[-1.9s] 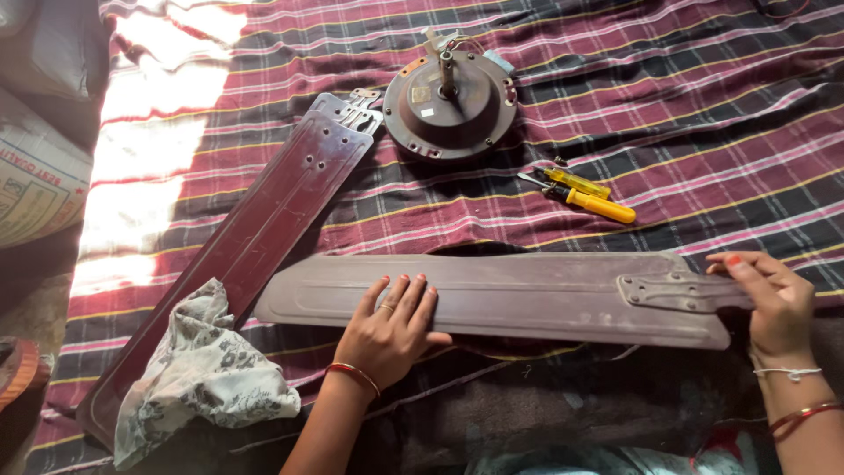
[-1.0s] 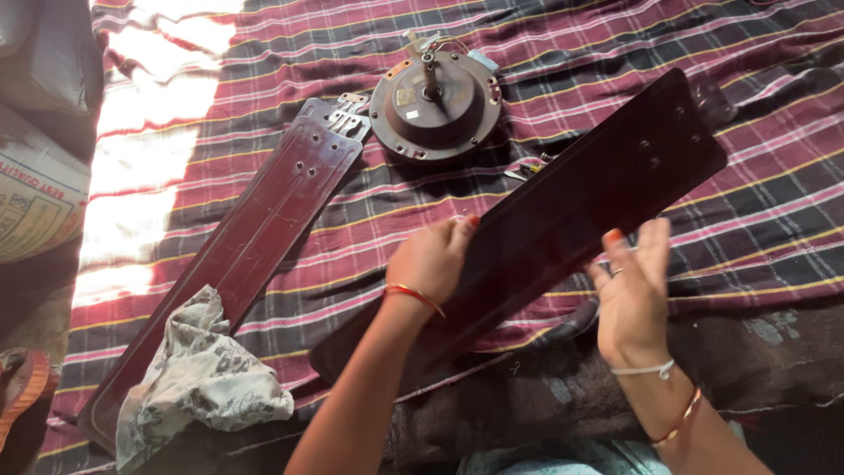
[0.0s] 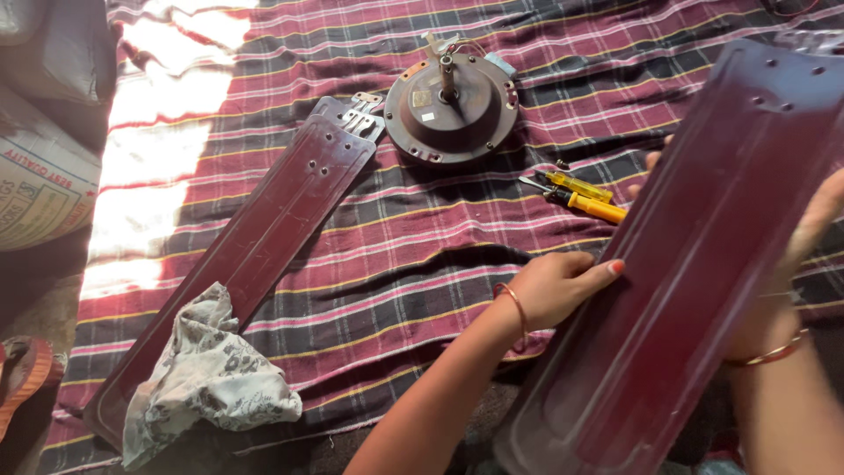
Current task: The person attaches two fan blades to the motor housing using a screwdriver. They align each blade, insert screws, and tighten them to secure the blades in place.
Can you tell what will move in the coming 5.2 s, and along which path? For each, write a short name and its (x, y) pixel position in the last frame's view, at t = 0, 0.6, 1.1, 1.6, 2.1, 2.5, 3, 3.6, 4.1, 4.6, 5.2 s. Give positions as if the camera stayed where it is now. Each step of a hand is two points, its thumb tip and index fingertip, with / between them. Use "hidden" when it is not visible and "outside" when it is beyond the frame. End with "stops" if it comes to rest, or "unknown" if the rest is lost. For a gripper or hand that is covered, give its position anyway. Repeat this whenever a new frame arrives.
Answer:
maroon fan blade with a dusty grey side: (686, 251) (796, 213) (677, 39) (681, 152) (698, 172) (721, 270) (719, 285) (718, 273) (715, 265) stops
round brown fan motor housing: (450, 108) (450, 108) (444, 77) (448, 71) (439, 125) (434, 219) (424, 245) (424, 243) (422, 239) (421, 234) (423, 227)
left hand: (612, 270)/(587, 294) (454, 172)/(452, 157) (481, 123)/(488, 92) (477, 101)/(486, 67) (446, 178)/(467, 142) (438, 273)/(462, 236) (447, 290)/(462, 252) (458, 293)/(468, 252) (456, 293)/(468, 252) (454, 315)/(464, 256) (514, 254)/(503, 221)
right hand: outside/(716, 119) (819, 50)/(744, 38) (659, 120)/(692, 28) (629, 200)/(646, 111) (651, 231)/(667, 134) (682, 334)/(669, 237) (683, 354)/(653, 258) (691, 340)/(649, 245) (697, 335)/(645, 239) (696, 330)/(647, 236) (690, 332)/(645, 240)

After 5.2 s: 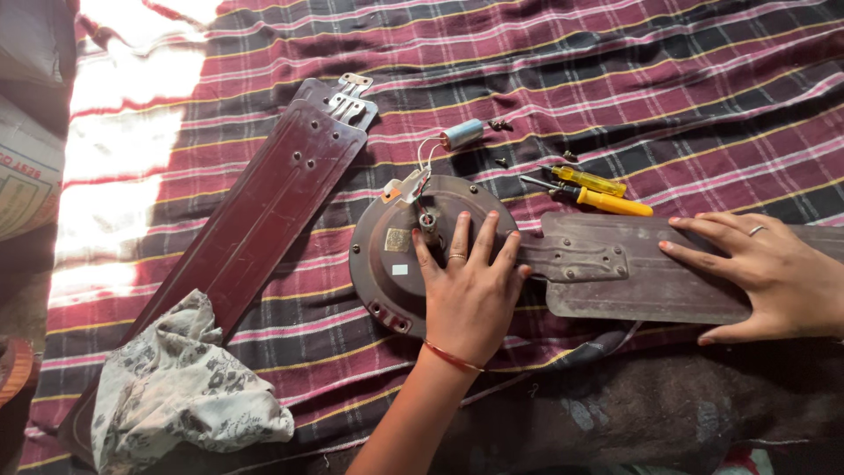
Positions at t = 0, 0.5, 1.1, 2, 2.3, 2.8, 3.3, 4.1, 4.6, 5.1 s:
small metal screw: (496, 125) (496, 125) (496, 125) (496, 125) (497, 124) (518, 224) (515, 226) (508, 234) stops
right hand: (702, 340)/(658, 246) (645, 232)/(639, 194) (501, 166)/(501, 155) (525, 121)/(514, 110) (510, 129)/(508, 121) (530, 227)/(523, 213) (527, 233)/(520, 217) (527, 249)/(515, 228) (533, 246)/(513, 229) (524, 245)/(517, 233)

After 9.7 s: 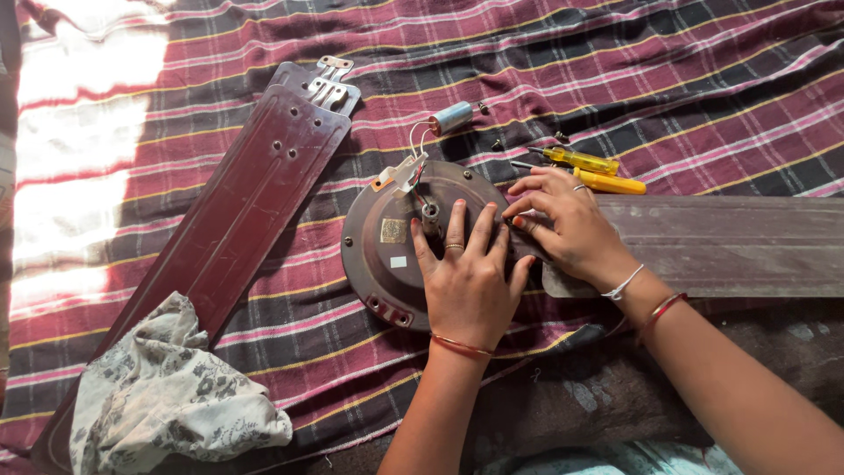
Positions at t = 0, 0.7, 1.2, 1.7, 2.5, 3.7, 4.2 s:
small metal screw: (483, 107) (483, 107) (489, 105) (530, 233) (510, 245) hidden hidden
left hand: (531, 257)/(506, 221) (536, 253)/(506, 223) (533, 251)/(504, 223) (529, 261)/(503, 226) (523, 280)/(509, 245) stops
right hand: (515, 226)/(513, 218) (493, 116)/(491, 92) (499, 108)/(499, 100) (544, 238)/(533, 218) (534, 248)/(520, 228) (627, 299)/(606, 301) (691, 259)/(700, 291)

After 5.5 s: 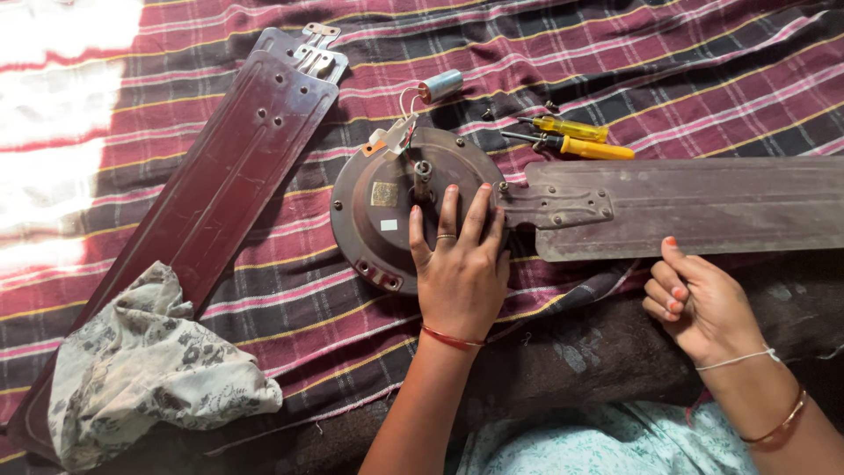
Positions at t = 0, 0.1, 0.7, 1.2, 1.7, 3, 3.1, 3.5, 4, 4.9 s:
small metal screw: hidden hidden (656, 331) (596, 278) (537, 224) (506, 209) stops
right hand: (672, 242)/(681, 271) (671, 238)/(679, 264) (660, 329)/(639, 285) (593, 223)/(557, 222) (546, 229)/(541, 213) (529, 220)/(509, 203) (526, 218)/(510, 202) (519, 221)/(510, 208) (517, 222)/(518, 211) (514, 222)/(519, 204)

